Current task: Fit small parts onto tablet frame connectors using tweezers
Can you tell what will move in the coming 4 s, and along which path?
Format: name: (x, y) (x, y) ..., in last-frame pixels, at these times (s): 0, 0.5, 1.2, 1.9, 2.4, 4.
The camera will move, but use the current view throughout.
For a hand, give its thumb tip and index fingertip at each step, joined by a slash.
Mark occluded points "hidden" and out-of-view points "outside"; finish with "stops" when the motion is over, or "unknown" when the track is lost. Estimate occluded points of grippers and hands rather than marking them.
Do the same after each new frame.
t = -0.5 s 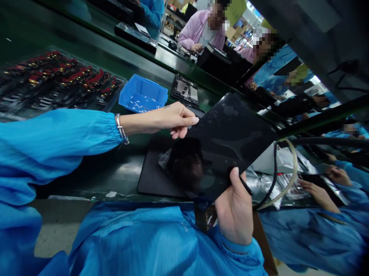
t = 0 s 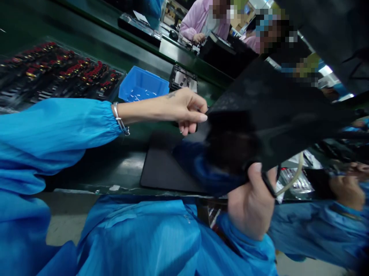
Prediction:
black tablet frame with screen: (254, 126) (193, 165) (188, 170) (295, 129) (222, 155) (292, 115)
black tweezers: (268, 183) (226, 179) (212, 183) (280, 191) (253, 188) hidden
left hand: (214, 122)/(197, 122) (166, 127)/(168, 125) (147, 133)/(148, 129) (218, 128)/(205, 129) (204, 130)/(198, 137) (209, 119)/(205, 118)
right hand: (255, 162)/(266, 147) (204, 184)/(196, 175) (198, 191)/(188, 186) (262, 170)/(278, 157) (246, 172)/(243, 154) unknown

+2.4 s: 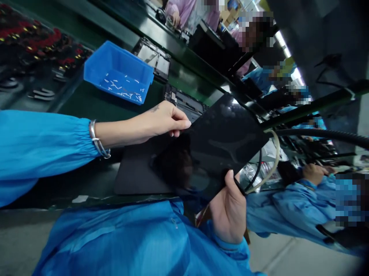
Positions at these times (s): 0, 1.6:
black tablet frame with screen: (210, 153) (284, 113)
left hand: (192, 126)/(185, 134) (198, 114)/(194, 113)

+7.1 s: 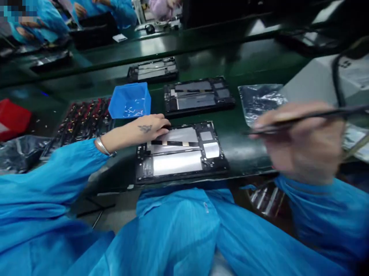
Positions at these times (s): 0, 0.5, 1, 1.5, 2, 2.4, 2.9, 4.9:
black tablet frame with screen: (180, 152) (173, 154) stops
black tweezers: (306, 120) (190, 112) (188, 112) (187, 113) (188, 113) (188, 112) (190, 111) hidden
left hand: (169, 128)/(171, 127) (170, 131)/(176, 129) (169, 131)/(176, 129) (170, 131)/(175, 129) (170, 131)/(175, 129) (170, 131)/(176, 129) (169, 131)/(175, 130) (106, 115)/(107, 114)
right hand: (259, 115)/(240, 118) (179, 117)/(181, 121) stops

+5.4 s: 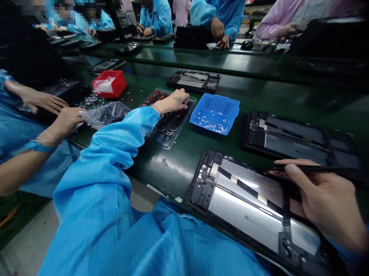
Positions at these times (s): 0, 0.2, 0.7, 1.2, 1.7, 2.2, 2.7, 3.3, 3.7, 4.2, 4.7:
black tweezers: hidden hidden hidden (282, 163) (270, 165) (272, 160) (276, 162) (339, 165) (337, 174) hidden hidden
small black flex cable: hidden hidden (241, 121) (260, 157) (251, 151) (251, 163) (253, 158) (287, 147) (287, 152) (169, 194) (188, 202)
left hand: (185, 107)/(186, 105) (185, 106)/(187, 103) (242, 152)/(246, 145) (255, 163)/(259, 160) (241, 139)/(231, 141) (213, 118)/(214, 114) (275, 147)/(258, 154) (284, 144)/(284, 142) (294, 147)/(282, 148) (164, 196)/(168, 196) (185, 202)/(191, 193)

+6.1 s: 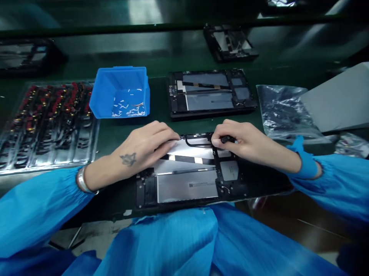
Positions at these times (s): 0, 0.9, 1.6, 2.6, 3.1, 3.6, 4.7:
black tablet frame with screen: (189, 170) (189, 170) (189, 170) (189, 170) (189, 170) (189, 170) (188, 162)
black tweezers: (227, 140) (223, 137) (226, 136) (226, 138) (224, 138) (222, 140) (211, 199)
small black flex cable: (195, 145) (196, 143) (197, 142) (198, 142) (198, 142) (201, 142) (203, 137)
left hand: (174, 144)/(178, 141) (176, 151)/(181, 146) (178, 148)/(182, 144) (176, 152)/(189, 142) (176, 149)/(189, 143) (185, 146)/(200, 140) (199, 128)/(195, 124)
right hand: (213, 142)/(215, 147) (212, 140)/(212, 144) (211, 140)/(214, 143) (213, 139)/(215, 142) (213, 139)/(215, 143) (213, 139)/(215, 142) (196, 213)/(181, 211)

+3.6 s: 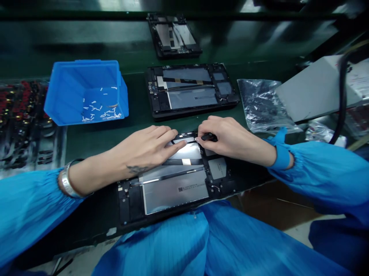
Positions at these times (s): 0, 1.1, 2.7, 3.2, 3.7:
black tweezers: (209, 137) (201, 205) hidden (199, 191) (196, 187)
small black flex cable: (187, 142) (187, 140) hidden (179, 151) (189, 144)
left hand: (171, 148)/(186, 140) (181, 130)/(178, 124) (162, 137)/(149, 134) (103, 145)/(113, 139) (129, 172)/(113, 140)
right hand: (200, 137)/(201, 140) (187, 219)/(170, 226) unknown

